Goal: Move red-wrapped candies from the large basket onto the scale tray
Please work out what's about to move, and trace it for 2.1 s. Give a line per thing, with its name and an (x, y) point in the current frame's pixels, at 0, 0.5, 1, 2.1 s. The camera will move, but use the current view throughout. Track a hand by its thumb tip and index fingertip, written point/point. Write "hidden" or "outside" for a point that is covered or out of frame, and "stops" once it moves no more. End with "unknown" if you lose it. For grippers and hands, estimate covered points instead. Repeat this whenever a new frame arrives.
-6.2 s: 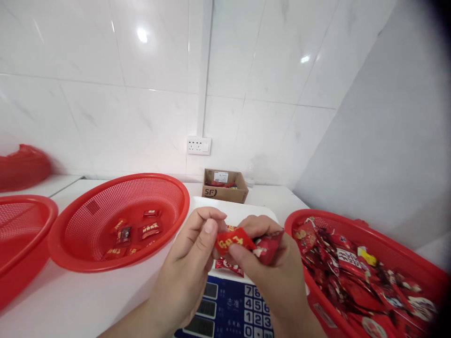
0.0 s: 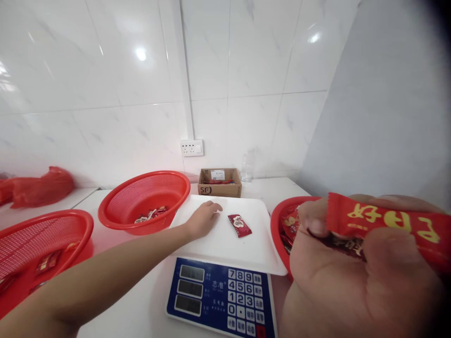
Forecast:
small bright red candy with yellow lettering: (386, 223) (392, 224) (232, 211) (207, 232)
dark red candy with white label: (344, 245) (348, 247) (246, 217) (221, 224)
dark red candy with white label: (240, 224) (249, 232) (183, 191) hidden
left hand: (217, 212)/(223, 211) (256, 239)/(251, 229) (188, 191)/(186, 194) (208, 215)/(216, 225)
right hand: (348, 227)/(364, 218) (345, 222)/(371, 212) (223, 219)/(230, 216) (210, 237)/(210, 215)

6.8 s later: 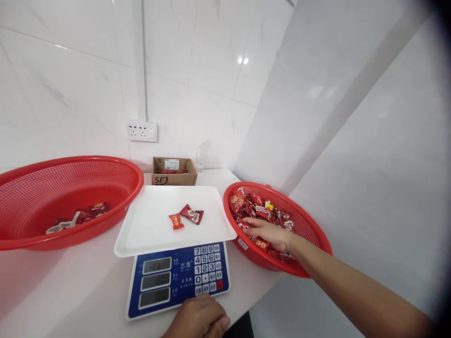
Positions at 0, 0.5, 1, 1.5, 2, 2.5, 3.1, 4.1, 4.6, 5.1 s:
red and white candy packet: hidden (255, 207) (201, 270) (197, 267) (196, 272) (191, 264) (194, 270) (194, 273) (198, 233) (197, 223)
maroon candy packet with gold lettering: hidden hidden (218, 308) (201, 298) (200, 298) (219, 289) (219, 289) (221, 289) (222, 250) (195, 280)
left hand: (227, 321)/(223, 334) (226, 315)/(224, 328) (194, 255)/(195, 269) (187, 254)/(184, 269) (186, 261)/(193, 275) (185, 260)/(185, 255) (190, 277)/(196, 259) (188, 278)/(194, 261) (185, 270)/(180, 246) (214, 294)/(218, 304)
right hand: (240, 230)/(238, 221) (250, 200)/(251, 196) (203, 286)/(192, 256) (180, 292)/(187, 247) (183, 292)/(186, 265) (207, 255)/(210, 271) (206, 257)/(214, 274) (209, 257)/(217, 273) (213, 226)/(214, 228) (196, 250)/(191, 241)

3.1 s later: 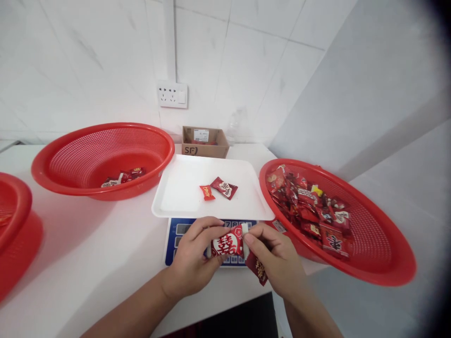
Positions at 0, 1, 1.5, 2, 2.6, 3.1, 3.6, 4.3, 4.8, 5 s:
red and white candy packet: (229, 242) (228, 245) (231, 206) (236, 192) stops
maroon candy packet with gold lettering: (257, 267) (259, 267) (259, 227) (230, 252) (226, 234) (221, 226) (216, 207) (213, 201) stops
left hand: (221, 245)/(229, 231) (219, 246)/(226, 232) (217, 239)/(213, 216) (249, 269)/(251, 277) (221, 237)/(225, 267) (211, 222)/(209, 253) (220, 244)/(227, 272) (233, 256)/(235, 276) (247, 280)/(243, 294) (247, 279)/(243, 291)
right hand: (241, 231)/(248, 248) (244, 232)/(251, 249) (249, 200)/(248, 203) (231, 223)/(223, 212) (229, 240)/(215, 245) (233, 236)/(224, 219) (228, 214)/(226, 202) (254, 196)/(247, 187) (297, 237)/(279, 230) (295, 235)/(278, 228)

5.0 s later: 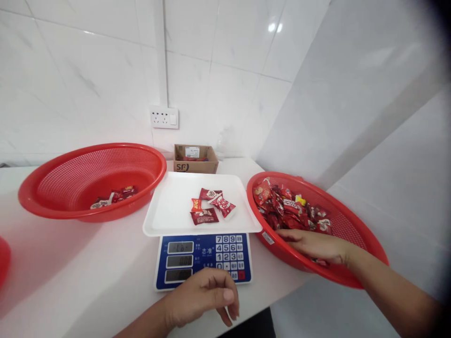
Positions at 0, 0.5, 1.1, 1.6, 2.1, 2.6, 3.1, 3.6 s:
red candy packet with round white logo: hidden hidden (263, 222) (218, 239) (227, 225) stops
small red patterned candy: hidden hidden (268, 236) (217, 252) (230, 268) (233, 271) (225, 264) (229, 227)
left hand: (236, 293)/(235, 309) (236, 294)/(236, 304) (225, 276)/(239, 280) (219, 254)/(231, 277) (227, 264)/(232, 286) (228, 267)/(235, 288) (218, 254)/(230, 271) (226, 277)/(239, 287)
right hand: (282, 246)/(266, 240) (285, 245)/(272, 243) (263, 214)/(260, 202) (219, 243)/(210, 237) (234, 228)/(225, 221) (235, 254)/(232, 258) (219, 286)/(216, 255) (222, 229)/(221, 220)

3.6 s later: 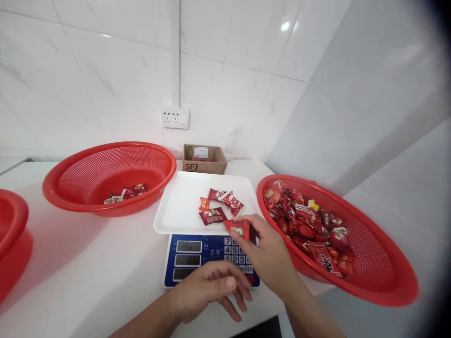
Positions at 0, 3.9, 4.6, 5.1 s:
maroon candy packet with gold lettering: (213, 216) (213, 216) (215, 211) (180, 221)
small red patterned candy: (237, 229) (211, 208) hidden hidden
left hand: (237, 280)/(249, 291) (60, 222)/(59, 197) (212, 217)/(214, 210) (201, 213)/(205, 214)
right hand: (232, 230)/(231, 222) (260, 274)/(256, 273) (262, 268)/(251, 267) (262, 269)/(252, 267)

